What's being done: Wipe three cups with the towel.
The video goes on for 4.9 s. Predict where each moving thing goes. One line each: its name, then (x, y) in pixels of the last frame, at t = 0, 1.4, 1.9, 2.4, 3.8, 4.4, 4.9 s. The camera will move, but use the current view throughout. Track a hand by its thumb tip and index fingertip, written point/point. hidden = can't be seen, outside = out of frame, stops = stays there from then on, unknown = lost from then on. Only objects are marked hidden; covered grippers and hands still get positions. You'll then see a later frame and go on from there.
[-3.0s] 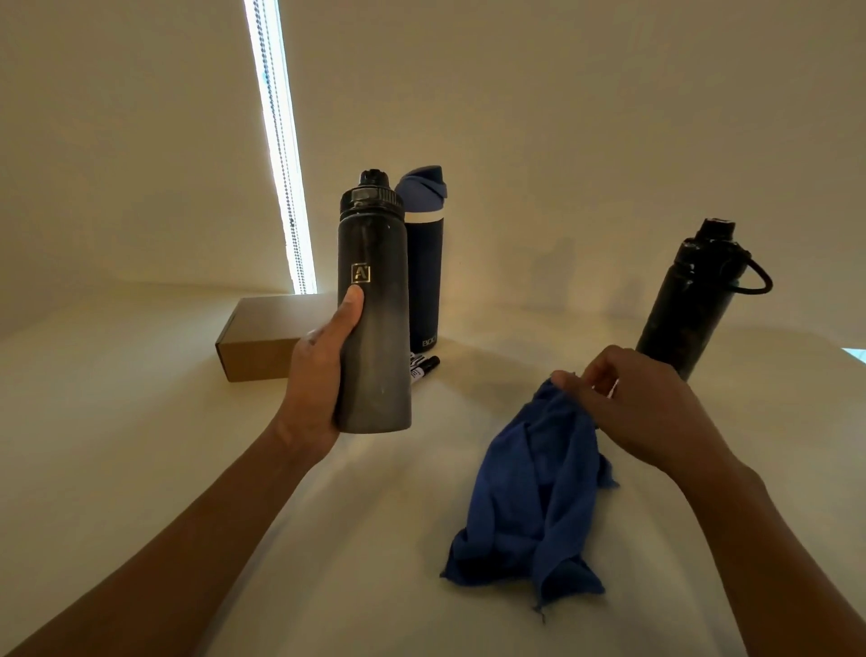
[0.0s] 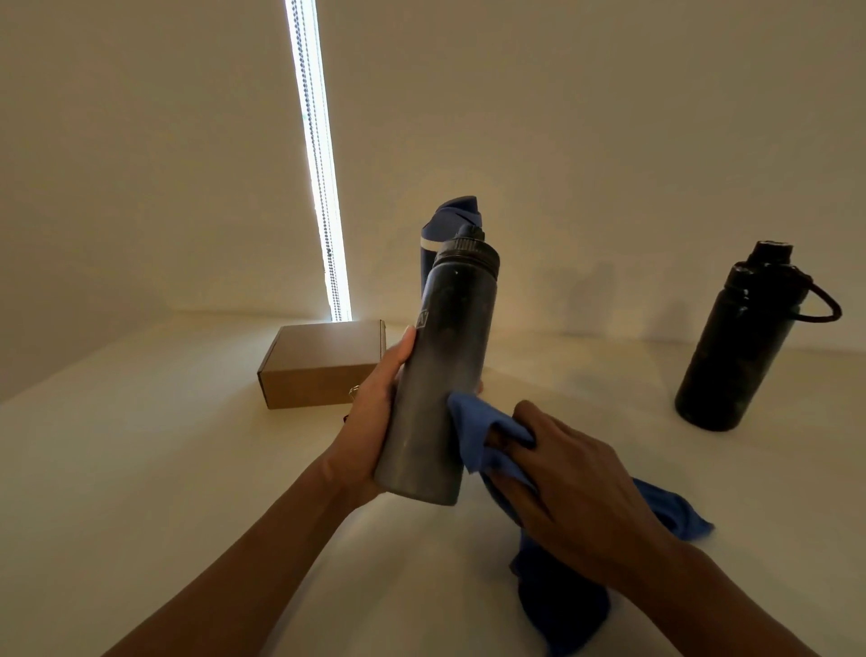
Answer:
black and gray gradient water bottle: (442, 373) hidden hidden (472, 406) (498, 426) (487, 418) (471, 408)
blue towel: (562, 549) (547, 541) (568, 501) (549, 510) (572, 481) (566, 485) (540, 525)
right hand: (495, 456)/(493, 442) (498, 466)/(480, 424) (568, 405)/(569, 389) (521, 429)/(518, 405) (561, 396)/(572, 392) (558, 394)/(556, 413) (510, 463)/(489, 476)

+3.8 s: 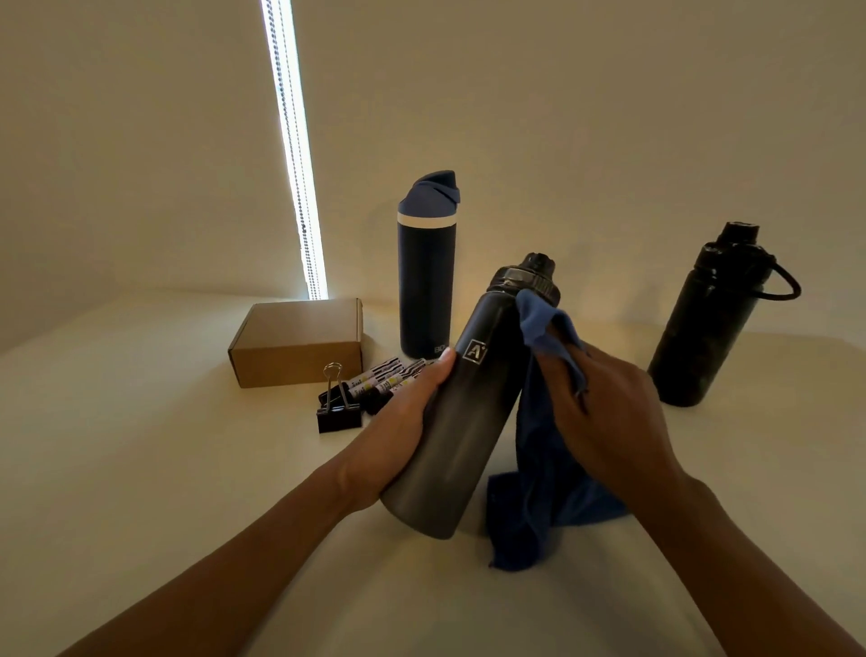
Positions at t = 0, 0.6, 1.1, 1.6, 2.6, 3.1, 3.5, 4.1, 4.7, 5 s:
black and gray gradient water bottle: (472, 401) (461, 394) (446, 384) (422, 373) (426, 370) (425, 375) (440, 381) (430, 374) (446, 392) (444, 394)
blue towel: (544, 454) (537, 456) (510, 494) (454, 494) (453, 495) (453, 498) (503, 472) (443, 505) (526, 447) (510, 475)
left hand: (462, 356)/(470, 382) (432, 358)/(459, 371) (429, 349)/(458, 374) (394, 339)/(454, 382) (389, 334)/(436, 362) (388, 339)/(442, 373) (422, 347)/(447, 365) (393, 338)/(444, 357) (411, 344)/(459, 373) (419, 347)/(448, 359)
right hand: (535, 371)/(546, 368) (531, 368)/(529, 387) (482, 435)/(462, 449) (437, 509)/(431, 509) (442, 514)/(430, 495) (439, 517)/(420, 501) (486, 395)/(487, 387) (431, 526)/(414, 516) (521, 356)/(522, 358) (503, 424)/(491, 394)

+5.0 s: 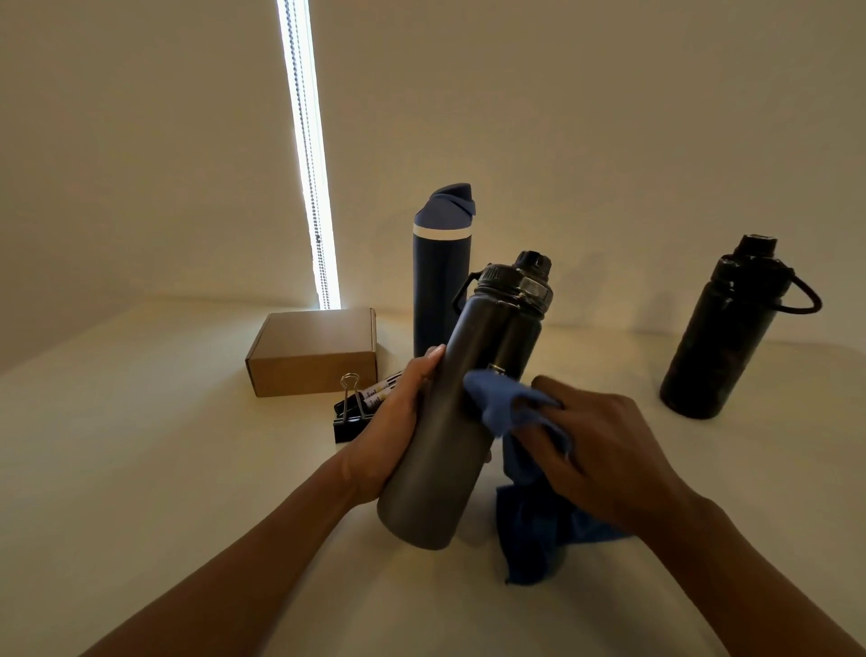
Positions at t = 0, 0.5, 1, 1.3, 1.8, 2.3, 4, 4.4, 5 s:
black and gray gradient water bottle: (464, 405) (466, 404) (456, 390) (456, 398) (459, 392) (438, 389) (461, 412) (456, 409) (449, 396)
blue towel: (532, 488) (539, 485) (474, 502) (508, 478) (507, 493) (466, 515) (518, 488) (529, 478) (472, 497)
left hand: (440, 359)/(466, 370) (439, 361)/(467, 376) (420, 347)/(459, 365) (431, 352)/(466, 379) (429, 346)/(464, 376) (399, 349)/(456, 379) (439, 344)/(464, 356) (433, 381)/(446, 407) (422, 343)/(460, 367)
right hand: (524, 436)/(511, 406) (522, 410)/(507, 415) (461, 514)/(444, 505) (482, 472)/(467, 484) (495, 456)/(471, 442) (451, 528)/(438, 523) (510, 443)/(498, 423) (512, 408)/(501, 399) (465, 514)/(449, 500)

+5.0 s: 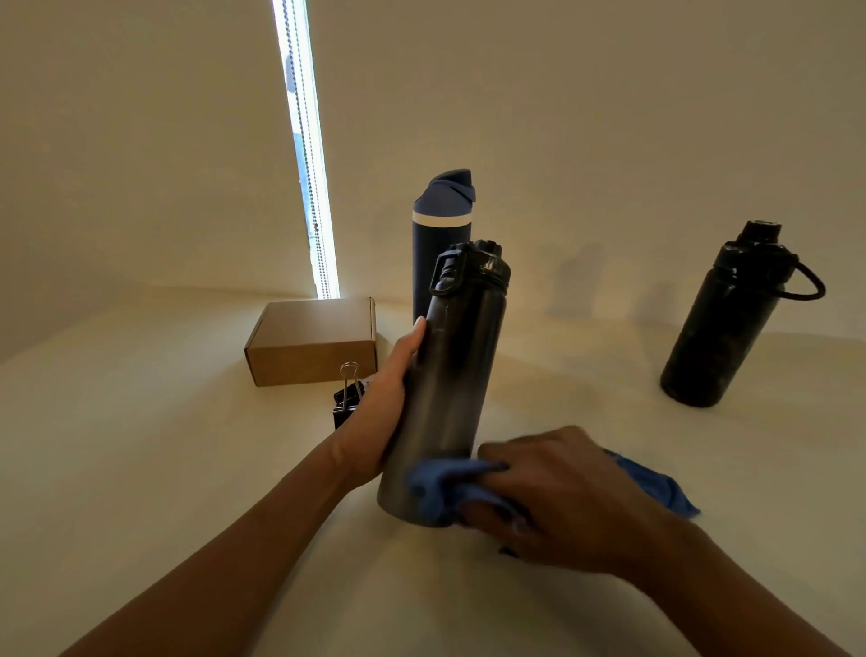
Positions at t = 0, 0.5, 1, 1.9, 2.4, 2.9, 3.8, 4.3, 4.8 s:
blue towel: (471, 485) (514, 479) (468, 474) (512, 468) (516, 474) (574, 440) (472, 519) (552, 440) (524, 449)
left hand: (420, 332)/(459, 356) (430, 333)/(466, 354) (407, 328)/(465, 354) (413, 338)/(454, 368) (427, 328)/(454, 352) (433, 334)/(469, 354) (422, 331)/(466, 351) (436, 328)/(470, 356) (442, 351)/(473, 361)
right hand: (463, 501)/(448, 488) (491, 429)/(472, 421) (467, 482)/(451, 471) (494, 394)/(480, 393) (507, 433)/(487, 419) (551, 341)/(542, 340) (479, 541)/(448, 518) (510, 357)/(499, 325) (505, 390)/(497, 355)

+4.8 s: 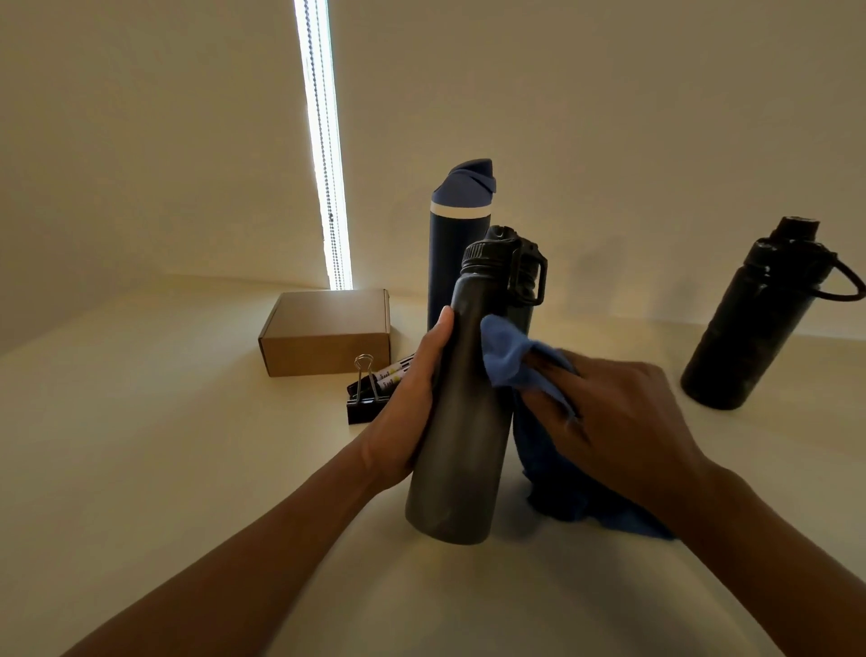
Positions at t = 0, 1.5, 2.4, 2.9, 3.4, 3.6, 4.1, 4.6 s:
black and gray gradient water bottle: (474, 390) (471, 379) (468, 386) (461, 381) stops
blue towel: (545, 447) (508, 478) (552, 448) (552, 434) (563, 431) (565, 452) (494, 519) (555, 430)
left hand: (461, 344)/(490, 355) (437, 319)/(467, 331) (430, 322)/(475, 346) (422, 317)/(461, 326) (429, 318)/(455, 318) (438, 305)/(456, 320) (419, 311)/(471, 336) (421, 319)/(463, 326)
right hand: (526, 386)/(519, 350) (512, 484)/(495, 469) (531, 369)/(526, 347) (528, 326)/(525, 295) (532, 319)/(543, 347) (521, 356)/(537, 390) (485, 529)/(471, 530) (512, 306)/(540, 354)

